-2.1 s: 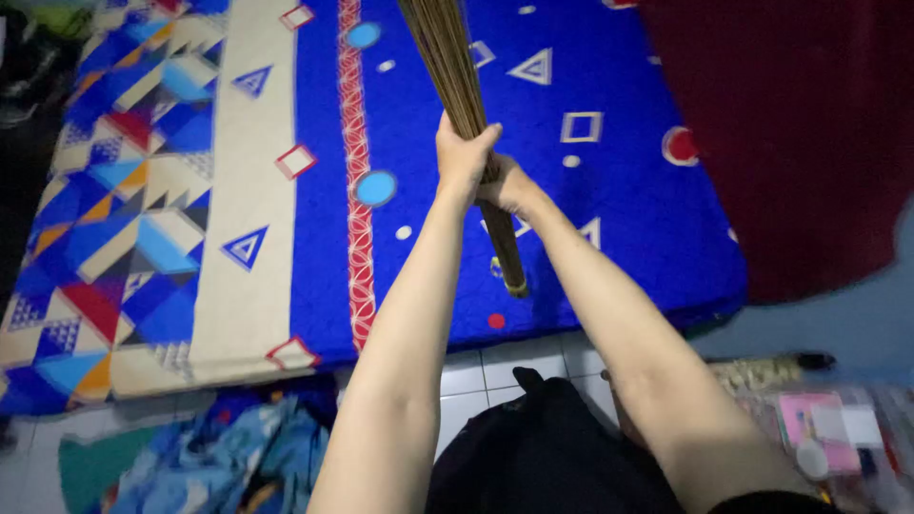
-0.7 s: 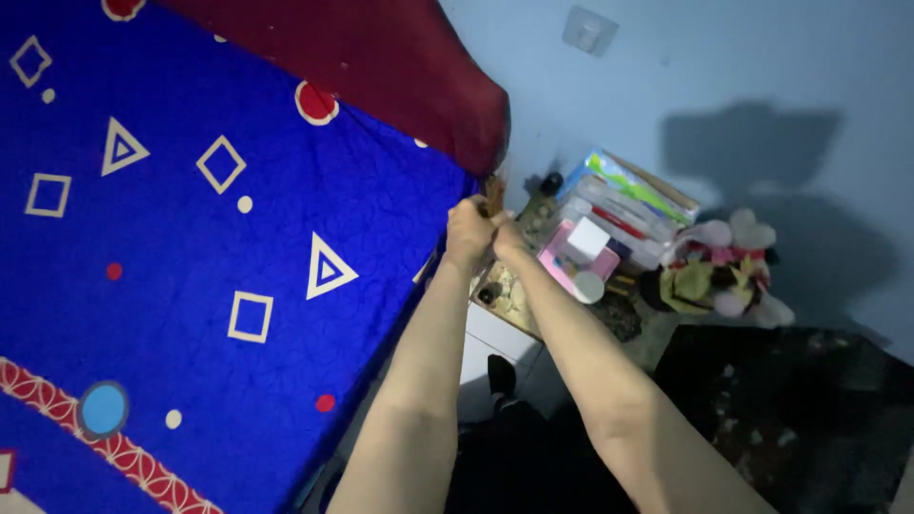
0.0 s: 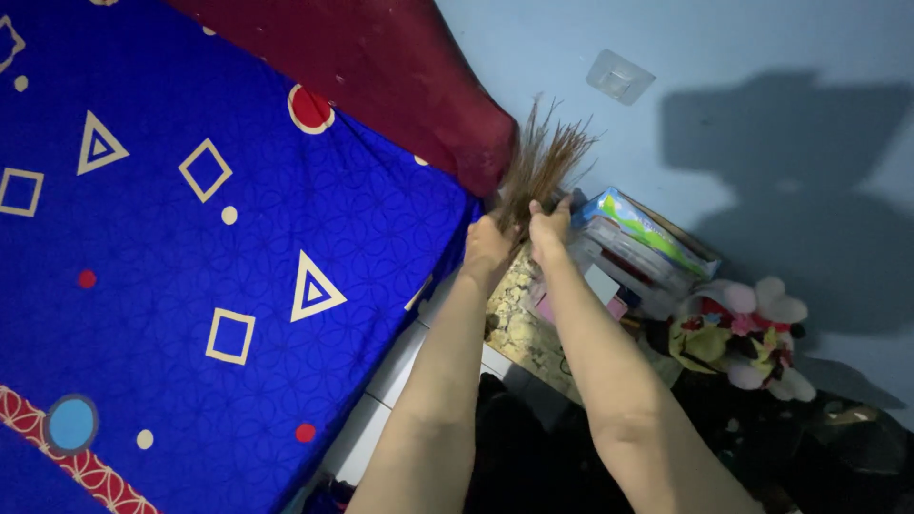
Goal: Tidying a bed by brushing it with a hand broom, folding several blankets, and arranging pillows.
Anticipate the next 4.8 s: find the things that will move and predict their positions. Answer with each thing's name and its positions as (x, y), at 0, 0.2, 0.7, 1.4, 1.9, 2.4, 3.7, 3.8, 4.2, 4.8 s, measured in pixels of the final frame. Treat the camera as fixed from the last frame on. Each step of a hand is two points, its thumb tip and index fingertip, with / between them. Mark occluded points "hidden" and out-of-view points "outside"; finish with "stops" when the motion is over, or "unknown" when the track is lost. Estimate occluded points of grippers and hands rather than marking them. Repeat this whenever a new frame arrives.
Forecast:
brown stick hand broom: (528, 197) (524, 199) (493, 364) stops
left hand: (517, 228)/(508, 209) (512, 218)/(502, 191) (418, 253)/(393, 236) outside outside outside outside outside outside outside
right hand: (529, 202)/(556, 193) (516, 201)/(534, 187) (420, 233)/(421, 230) outside outside outside outside outside outside outside

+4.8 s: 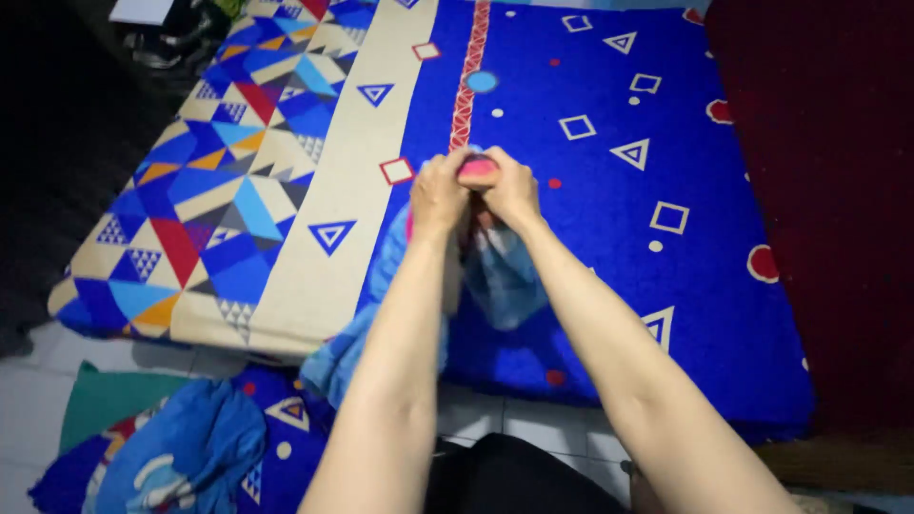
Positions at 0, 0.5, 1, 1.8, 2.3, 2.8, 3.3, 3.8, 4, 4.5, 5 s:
light blue blanket with peach cartoon print: (464, 257) (531, 178) (566, 173) (534, 139) (542, 147) (553, 170) (572, 155) (552, 181) (573, 151) (542, 173) (547, 169)
left hand: (461, 173)/(470, 151) (543, 212)/(480, 158) (554, 98)/(555, 91) (522, 100)/(519, 102) (507, 91)/(509, 82) (528, 144)/(534, 108) (547, 91)/(553, 71) (527, 180)/(529, 152) (520, 147)/(524, 136) (511, 65)/(534, 75) (523, 81)/(530, 82)
right hand: (472, 182)/(477, 154) (657, 68)/(658, 55) (620, 71)/(687, 33) (587, 59)/(583, 52) (593, 62)/(596, 62) (579, 99)/(585, 78) (614, 77)/(642, 37) (587, 70)/(586, 61) (645, 36)/(643, 10) (548, 97)/(554, 81) (548, 99)/(552, 66)

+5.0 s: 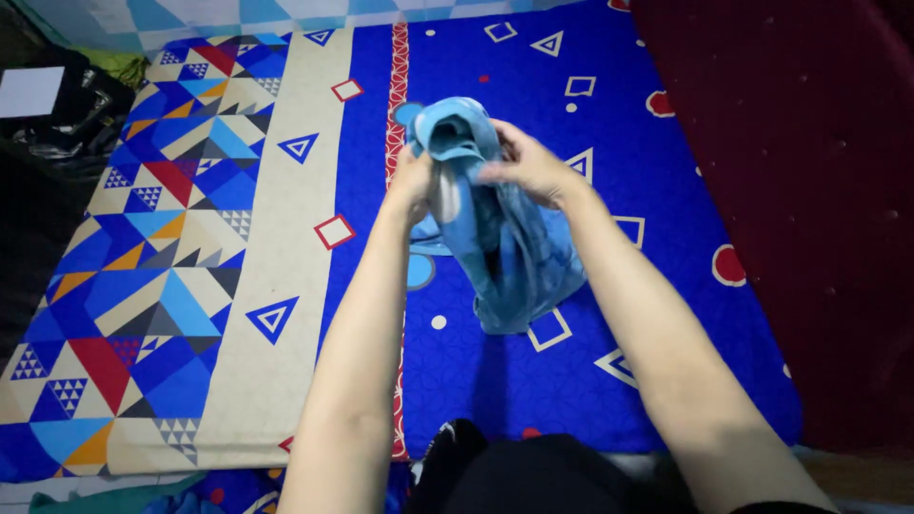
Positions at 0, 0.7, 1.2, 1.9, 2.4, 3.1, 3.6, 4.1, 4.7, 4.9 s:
light blue blanket with peach cartoon print: (497, 228) (482, 234) (455, 209) (427, 229) (450, 244) (408, 256) (402, 262) (382, 265) (397, 272) (380, 258)
left hand: (449, 141)/(457, 138) (451, 165)/(444, 121) (321, 159)/(325, 143) (264, 166)/(261, 143) (431, 172)/(427, 148) (347, 178)/(341, 175) (335, 179)/(341, 178) (188, 199)/(177, 174) (323, 192)/(311, 182) (239, 199)/(221, 185)
right hand: (482, 165)/(478, 123) (458, 132)/(454, 120) (530, 121)/(518, 107) (529, 176)/(532, 160) (423, 151)/(424, 137) (419, 176)/(413, 166) (392, 184)/(391, 175) (420, 230)/(415, 212) (405, 226)/(393, 195) (445, 195)/(439, 173)

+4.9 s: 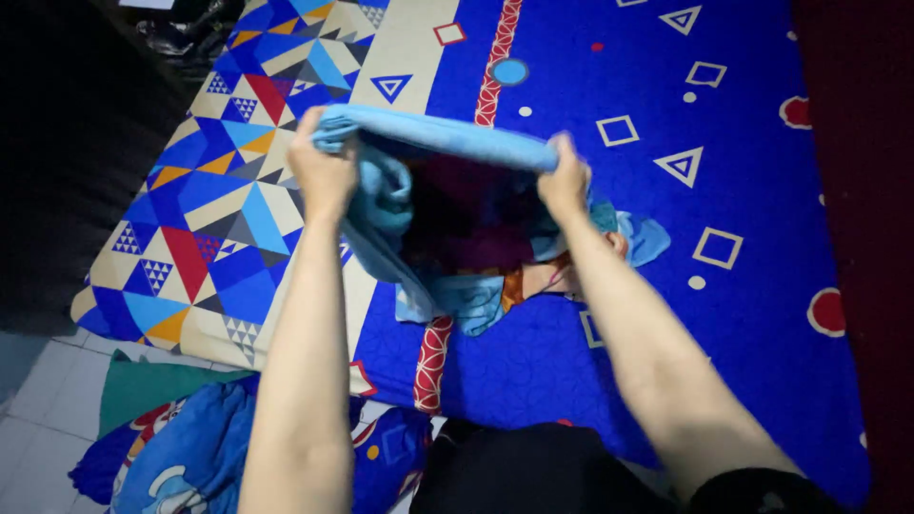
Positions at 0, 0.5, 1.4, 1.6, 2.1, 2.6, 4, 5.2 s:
light blue blanket with peach cartoon print: (471, 221) (488, 246) (477, 253) (499, 262) (464, 223) (464, 239) (434, 247) (456, 265)
left hand: (357, 133)/(344, 116) (452, 155)/(455, 131) (410, 198)/(381, 145) (472, 181)/(465, 144) (340, 125)/(328, 106) (327, 151)/(315, 132) (290, 183)/(270, 167) (380, 175)/(372, 164)
right hand: (550, 170)/(551, 145) (472, 152)/(473, 126) (495, 164)/(492, 148) (466, 189)/(462, 166) (520, 126)/(511, 100) (520, 139)/(519, 115) (484, 156)/(477, 149) (448, 224)/(446, 188)

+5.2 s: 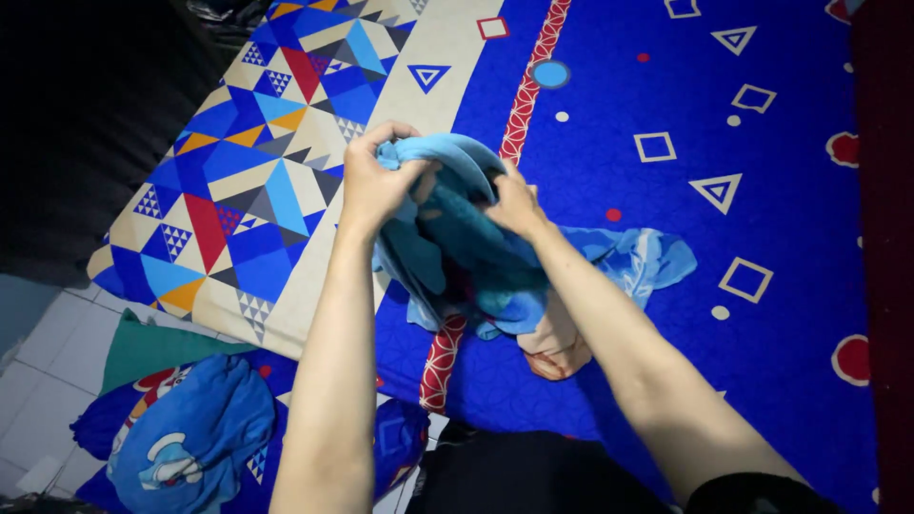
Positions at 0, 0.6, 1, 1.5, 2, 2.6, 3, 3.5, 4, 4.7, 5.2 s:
light blue blanket with peach cartoon print: (486, 257) (462, 235) (482, 258) (485, 277) (485, 280) (485, 280) (535, 257) (558, 231) (546, 217) (569, 225) (556, 229)
left hand: (425, 157)/(417, 145) (292, 146)/(276, 143) (383, 175)/(356, 175) (423, 211)/(415, 196) (425, 223)/(415, 205) (467, 217)/(469, 163) (532, 240)/(536, 173) (596, 157)/(586, 137) (573, 140)/(574, 121) (503, 198)/(510, 178) (537, 159)/(539, 152)
right hand: (479, 215)/(481, 178) (552, 150)/(546, 134) (514, 155)/(528, 148) (455, 214)/(451, 193) (474, 223)/(478, 217) (484, 237)/(474, 184) (616, 176)/(595, 163) (645, 187)/(645, 163) (587, 162)/(586, 112) (644, 181)/(645, 164) (625, 136)/(622, 125)

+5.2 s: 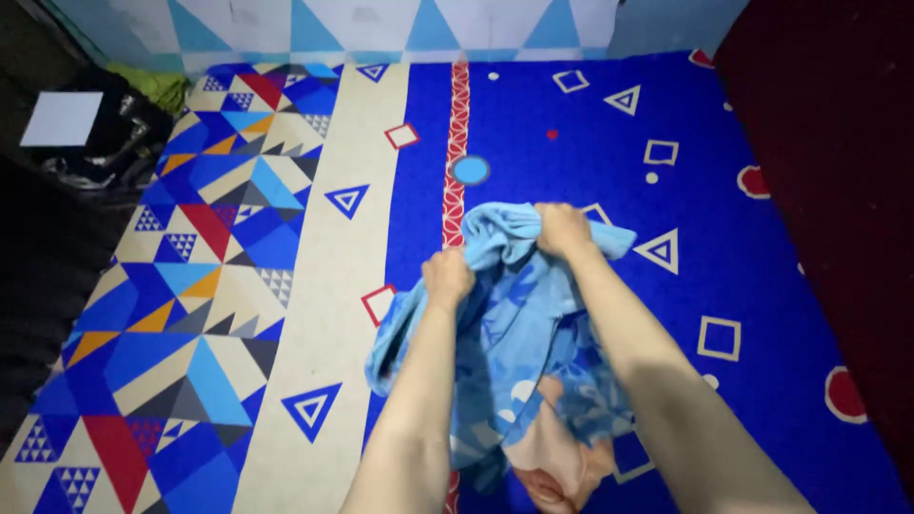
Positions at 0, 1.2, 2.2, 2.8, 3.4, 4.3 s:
light blue blanket with peach cartoon print: (507, 343) (514, 270) (523, 270) (534, 285) (575, 291) (572, 286)
left hand: (463, 266)/(463, 255) (436, 299)/(432, 290) (466, 254)/(461, 221) (512, 223)/(522, 195) (536, 220)/(539, 201) (605, 315)/(607, 273)
right hand: (551, 224)/(545, 212) (581, 288)/(566, 273) (549, 215)/(541, 199) (518, 253)/(530, 201) (627, 241)/(623, 223) (613, 347)/(629, 295)

